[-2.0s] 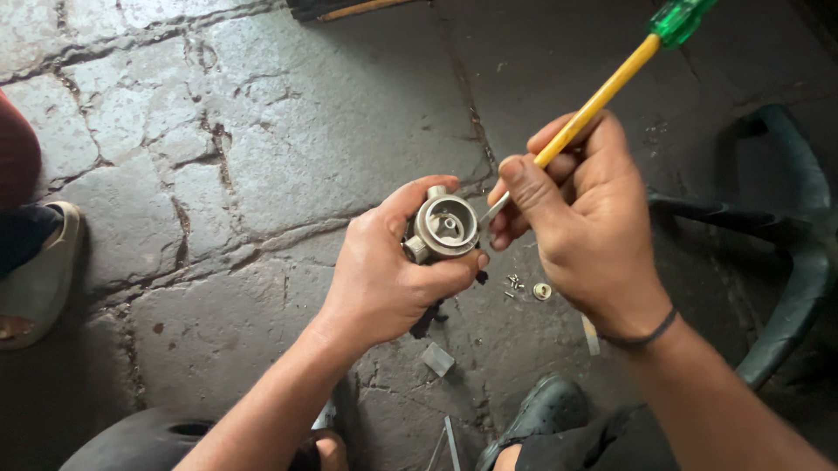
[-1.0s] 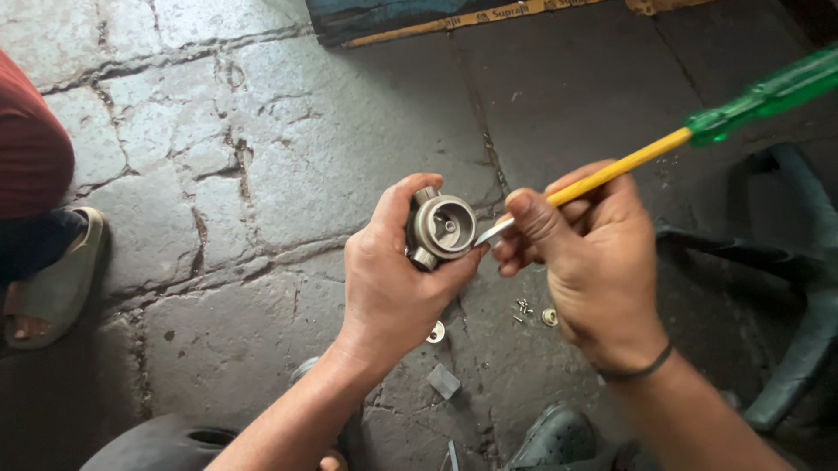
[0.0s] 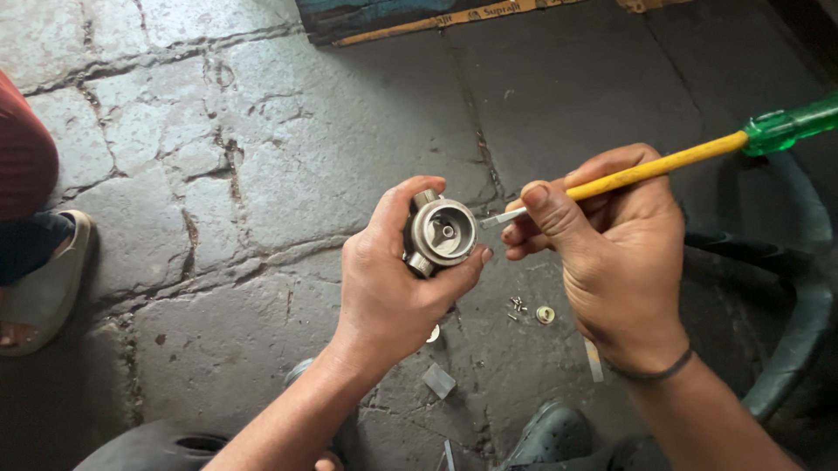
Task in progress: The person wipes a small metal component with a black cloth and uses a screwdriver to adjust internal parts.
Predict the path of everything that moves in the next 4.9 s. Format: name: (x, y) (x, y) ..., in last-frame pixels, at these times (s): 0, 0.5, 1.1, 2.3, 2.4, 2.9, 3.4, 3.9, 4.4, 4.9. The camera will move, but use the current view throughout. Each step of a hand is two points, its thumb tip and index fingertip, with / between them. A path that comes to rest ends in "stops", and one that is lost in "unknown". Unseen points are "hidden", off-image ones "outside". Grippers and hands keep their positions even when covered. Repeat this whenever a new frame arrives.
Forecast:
round silver metal housing: (443, 233) (443, 234) (441, 228) (432, 218) (444, 222) (445, 235) (436, 244) (418, 220) (443, 238) (438, 223)
green and yellow screwdriver: (714, 148) (699, 149) (675, 181) (475, 206) (474, 200) (561, 148) (502, 177) (527, 179) (501, 168) (500, 203)
black cloth rag: hidden hidden hidden (456, 174) (451, 178) (498, 202) (481, 252) (494, 262) (483, 218) (483, 262)
left hand: (481, 253)/(440, 187) (480, 253)/(442, 190) (468, 252)/(432, 187) (481, 237)/(442, 179) (493, 245)/(442, 173) (472, 267)/(453, 186) (464, 265)/(446, 190) (451, 249)/(429, 168) (473, 273)/(459, 192) (474, 263)/(435, 174)
right hand: (540, 186)/(571, 176) (530, 198)/(561, 185) (499, 233)/(536, 210) (447, 251)/(423, 236) (452, 246)/(430, 234) (526, 195)/(517, 180) (485, 216)/(473, 215) (503, 248)/(486, 204) (480, 210)/(469, 184) (487, 223)/(463, 228)

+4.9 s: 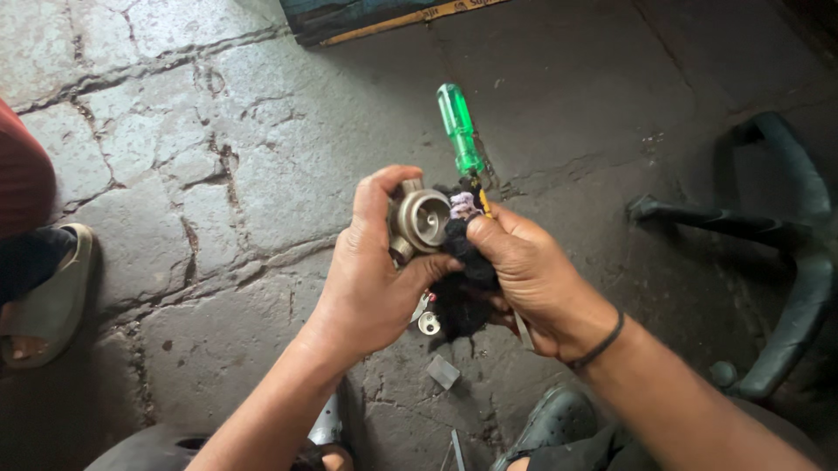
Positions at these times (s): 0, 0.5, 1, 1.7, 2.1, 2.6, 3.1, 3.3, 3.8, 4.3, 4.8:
round silver metal housing: (422, 220) (412, 209) (423, 214) (430, 223) (407, 214) (431, 237) (415, 223) (424, 227) (446, 238) (430, 230) (442, 252)
green and yellow screwdriver: (482, 196) (570, 142) (479, 161) (555, 122) (491, 155) (534, 125) (504, 156) (449, 214) (521, 140) (577, 116) (495, 171)
black cloth rag: (466, 255) (532, 198) (465, 205) (520, 188) (459, 214) (502, 184) (473, 216) (434, 238) (479, 178) (535, 170) (482, 226)
left hand: (460, 258)/(415, 172) (441, 254)/(403, 163) (441, 259)/(414, 170) (447, 265)/(433, 179) (435, 264)/(418, 177) (433, 284)/(449, 198) (442, 265)/(424, 186) (441, 273)/(423, 201) (439, 276)/(432, 198) (439, 277)/(435, 186) (444, 280)/(457, 207)
right hand: (470, 217)/(448, 224) (574, 166)/(545, 173) (437, 255)/(449, 186) (525, 178)/(512, 161) (453, 232)/(449, 180) (497, 208)/(488, 155) (506, 215)/(480, 195) (448, 267)/(443, 212) (481, 172)/(485, 144) (542, 156)/(531, 126) (459, 213)/(452, 195)

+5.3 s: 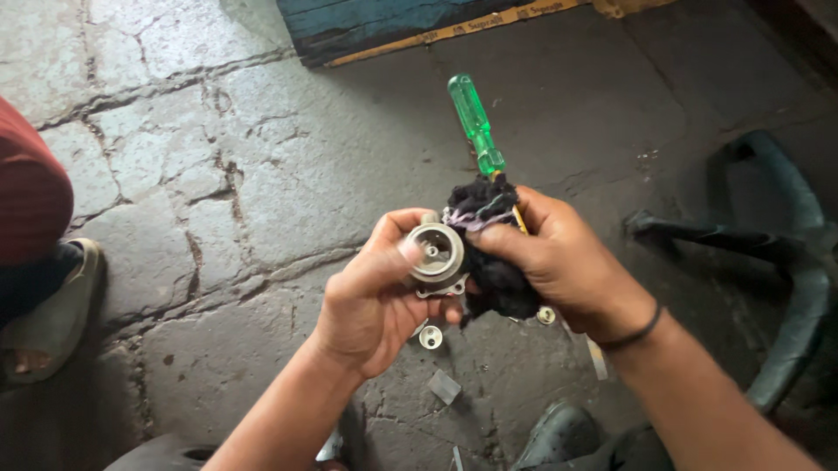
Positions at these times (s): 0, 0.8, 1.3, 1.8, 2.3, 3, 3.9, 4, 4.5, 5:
round silver metal housing: (436, 256) (409, 273) (409, 284) (381, 273) (376, 245) (390, 266) (331, 248) (334, 250) (321, 225) (377, 239)
green and yellow screwdriver: (504, 191) (457, 240) (509, 184) (514, 202) (573, 178) (493, 190) (521, 198) (496, 209) (493, 233) (461, 206)
black cloth rag: (491, 249) (463, 291) (487, 238) (494, 241) (527, 213) (465, 205) (491, 217) (476, 232) (461, 270) (434, 262)
left hand: (404, 241)/(432, 219) (405, 226)/(402, 207) (393, 234)/(440, 201) (353, 223)/(425, 183) (314, 204)/(415, 194) (342, 229)/(420, 262) (281, 214)/(372, 252) (283, 215)/(375, 251) (281, 202)/(354, 215) (333, 213)/(410, 227)
right hand: (479, 225)/(462, 214) (443, 262)/(427, 268) (525, 176)/(481, 215) (508, 192)/(473, 208) (559, 170)/(535, 172) (450, 216)/(463, 198) (499, 185)/(489, 188) (481, 211)/(455, 217) (476, 232)/(457, 241) (425, 229)/(432, 214)

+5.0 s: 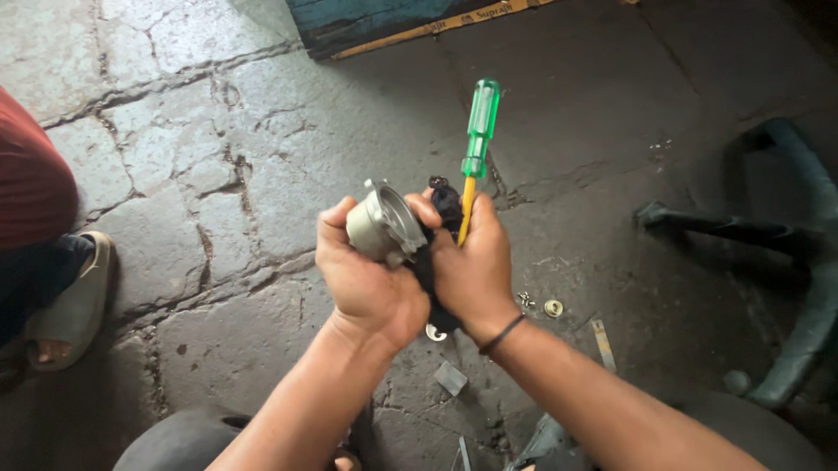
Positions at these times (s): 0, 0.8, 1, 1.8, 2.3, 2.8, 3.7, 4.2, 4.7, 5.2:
round silver metal housing: (384, 225) (387, 238) (373, 233) (402, 190) (431, 210) (446, 207) (406, 196) (416, 190) (442, 202) (430, 235)
green and yellow screwdriver: (469, 192) (492, 191) (548, 147) (420, 164) (363, 227) (503, 142) (497, 286) (434, 366) stops
black cloth rag: (441, 249) (459, 241) (501, 208) (460, 229) (415, 267) (494, 205) (501, 316) (536, 332) (484, 198) (466, 225)
left hand: (340, 198)/(418, 213) (348, 200)/(417, 240) (343, 199)/(407, 242) (372, 176)/(407, 174) (338, 180)/(410, 201) (417, 200)/(448, 187) (370, 191)/(402, 190) (384, 187)/(413, 188) (429, 212)/(434, 185) (419, 190)/(461, 212)
right hand: (432, 215)/(439, 200) (455, 219)/(466, 201) (508, 180)/(530, 167) (478, 228)/(478, 189) (423, 280)/(415, 254) (505, 182)/(500, 171) (498, 298)/(504, 308) (508, 308)/(529, 318) (503, 192)/(489, 152) (463, 214)/(476, 206)

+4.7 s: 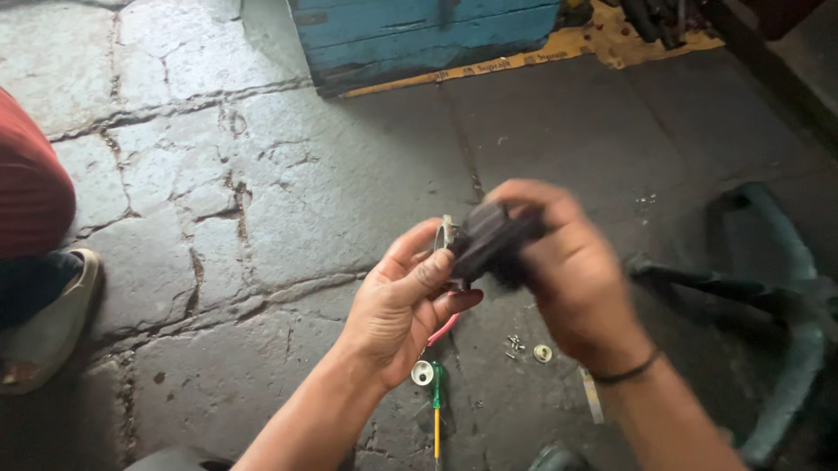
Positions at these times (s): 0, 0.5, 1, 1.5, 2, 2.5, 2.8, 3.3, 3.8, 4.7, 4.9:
round silver metal housing: (452, 246) (440, 277) (441, 281) (442, 284) (443, 288) (437, 289) (433, 290) (426, 291) (452, 314) (447, 318) (459, 329)
black cloth rag: (495, 246) (475, 270) (433, 278) (464, 295) (596, 206) (436, 289) (456, 302) (480, 251) (491, 276) stops
left hand: (439, 255)/(444, 228) (433, 234)/(469, 257) (399, 235)/(443, 240) (401, 228)/(455, 258) (387, 237)/(451, 265) (402, 244)/(447, 252) (415, 250)/(439, 255) (417, 249)/(458, 276) (447, 284)/(482, 297) (434, 265)/(477, 296) (454, 268)/(494, 306)
right hand: (513, 242)/(501, 204) (473, 259)/(485, 252) (436, 319)/(409, 272) (451, 300)/(442, 296) (638, 200)/(610, 173) (441, 295)/(415, 263) (437, 335)/(421, 273) (504, 256)/(493, 227) (461, 299)/(467, 274) stops

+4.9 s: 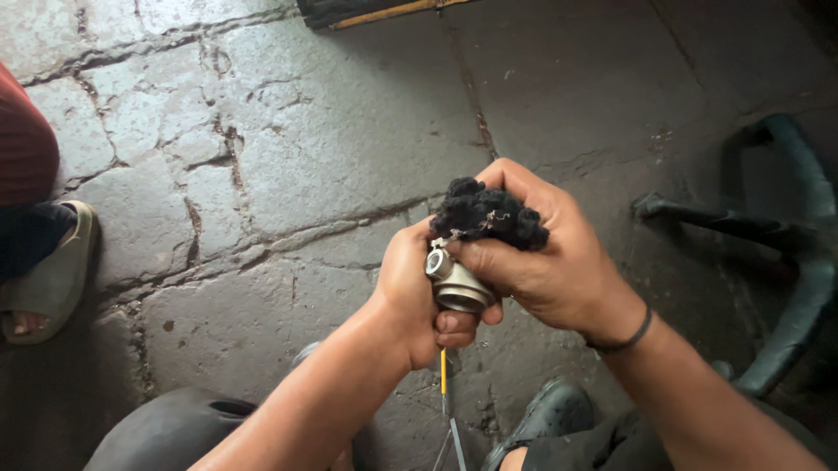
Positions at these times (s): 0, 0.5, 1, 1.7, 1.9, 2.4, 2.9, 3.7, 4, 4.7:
round silver metal housing: (458, 279) (469, 255) (442, 230) (441, 213) (435, 209) (427, 209) (434, 223) (436, 231) (435, 222) (456, 222)
black cloth rag: (487, 217) (514, 202) (485, 211) (539, 195) (542, 200) (513, 225) (495, 227) (496, 241) (528, 214) (508, 217)
left hand: (452, 216)/(495, 254) (441, 172)/(484, 250) (408, 164)/(452, 222) (406, 161)/(428, 194) (393, 162)/(427, 197) (381, 158)/(446, 207) (399, 169)/(451, 235) (408, 173)/(452, 244) (400, 166)/(452, 223) (454, 178)/(459, 211)
right hand: (455, 249)/(462, 217) (499, 229)/(494, 177) (489, 192)/(470, 189) (538, 181)/(512, 149) (553, 179)/(511, 160) (505, 218)/(470, 181) (473, 221)/(471, 221) (474, 232)/(466, 212) (524, 202)/(514, 167) (492, 202)/(499, 191)

